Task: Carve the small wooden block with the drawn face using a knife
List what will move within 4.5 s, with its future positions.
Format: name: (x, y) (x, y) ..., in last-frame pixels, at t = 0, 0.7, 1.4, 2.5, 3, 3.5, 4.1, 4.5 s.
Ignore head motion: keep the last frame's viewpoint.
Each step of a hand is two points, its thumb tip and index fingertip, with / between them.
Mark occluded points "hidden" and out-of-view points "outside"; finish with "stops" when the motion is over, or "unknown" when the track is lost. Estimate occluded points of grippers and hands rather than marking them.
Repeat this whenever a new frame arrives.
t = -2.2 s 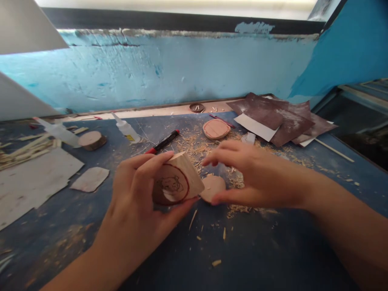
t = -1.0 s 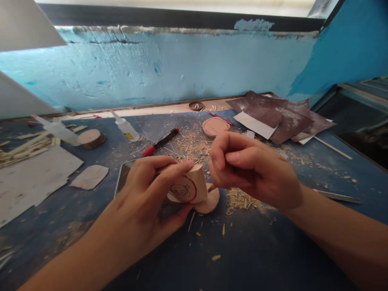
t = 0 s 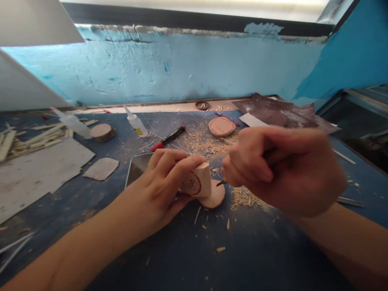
wooden-handled carving knife: (223, 182) (206, 188) (207, 194) hidden (204, 185) (204, 189) (204, 193) (207, 190)
left hand: (186, 186)/(203, 162) (187, 186)/(203, 167) (188, 187)/(202, 164) (187, 187)/(201, 166) (183, 186)/(198, 166) (187, 185)/(202, 169) (190, 186)/(204, 170) (188, 186)/(204, 166)
right hand: (248, 136)/(277, 184) (224, 153)/(255, 198) (221, 161)/(250, 206) (222, 159)/(247, 204) (225, 124)/(271, 181) unknown

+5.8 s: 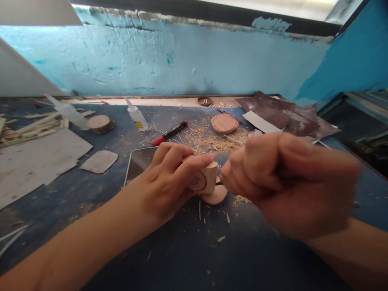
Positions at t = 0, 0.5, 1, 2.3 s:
wooden-handled carving knife: (221, 183) (217, 185) (216, 188) (216, 189)
left hand: (194, 182)/(210, 163) (194, 182)/(209, 160) (195, 182)/(212, 164) (185, 185)/(206, 155)
right hand: (242, 153)/(270, 197) (241, 153)/(268, 195) (245, 150)/(266, 193) (232, 157)/(242, 197)

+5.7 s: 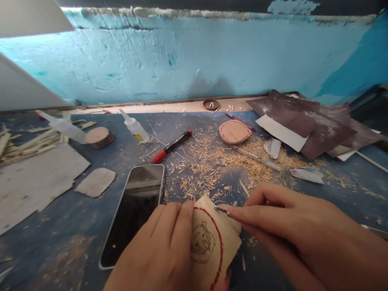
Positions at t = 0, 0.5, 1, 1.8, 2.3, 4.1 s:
wooden block with drawn face: hidden (213, 246) (212, 232) (209, 208) (207, 202) (211, 206)
wooden-handled carving knife: (227, 213) (236, 208) (244, 203) (270, 221) (250, 226) (253, 228)
right hand: (255, 225)/(226, 242) (234, 214)/(213, 225) (240, 204)/(225, 211) (293, 200)/(304, 167) (275, 222)/(290, 231) (274, 231)/(254, 241)

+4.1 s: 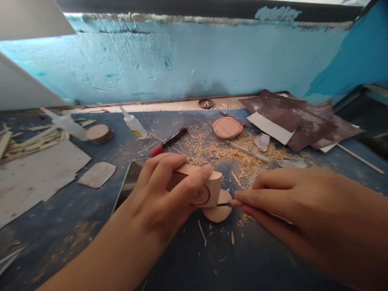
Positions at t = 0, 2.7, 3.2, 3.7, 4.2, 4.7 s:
wooden block with drawn face: (202, 188) hidden (210, 230) (208, 229) (211, 231) (213, 231)
wooden-handled carving knife: (237, 203) hidden hidden (222, 202) (225, 194) (229, 213)

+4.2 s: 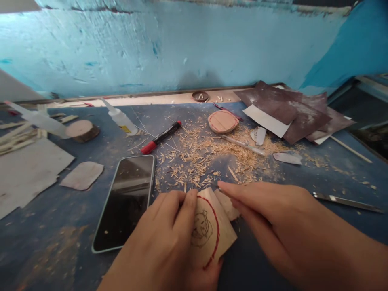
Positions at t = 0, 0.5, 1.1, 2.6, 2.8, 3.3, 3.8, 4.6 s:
wooden block with drawn face: (208, 229) (209, 228) (212, 230) (209, 227) (208, 226) (210, 228) (206, 214) (203, 194)
wooden-handled carving knife: (222, 191) (226, 210) (218, 192) (231, 215) (228, 212) (221, 185) (213, 150) (258, 173)
left hand: (198, 245)/(200, 204) (198, 243)/(200, 197) (201, 246)/(201, 205) (203, 243)/(203, 199) (206, 242)/(204, 208) (205, 243)/(208, 220) (204, 229)/(204, 182) (196, 206)/(205, 169)
right hand: (244, 206)/(220, 199) (252, 229)/(222, 222) (235, 204)/(220, 211) (255, 239)/(228, 223) (254, 241)/(226, 219) (230, 208)/(213, 204) (223, 155)/(221, 150) (248, 155)/(251, 150)

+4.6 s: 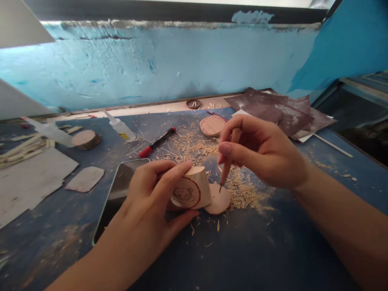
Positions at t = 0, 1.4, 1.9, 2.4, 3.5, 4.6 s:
wooden-handled carving knife: (227, 164) (220, 183) (216, 180) (218, 182) (210, 197) (218, 191)
left hand: (185, 201)/(189, 166) (186, 197)/(199, 170) (185, 198)/(196, 169) (185, 196)/(196, 168) (185, 198)/(191, 168) (187, 201)/(190, 167)
right hand: (218, 149)/(222, 146) (244, 97)/(275, 159) (248, 91)/(271, 151) (244, 99)/(268, 161) (233, 117)/(255, 171) (236, 121)/(246, 167)

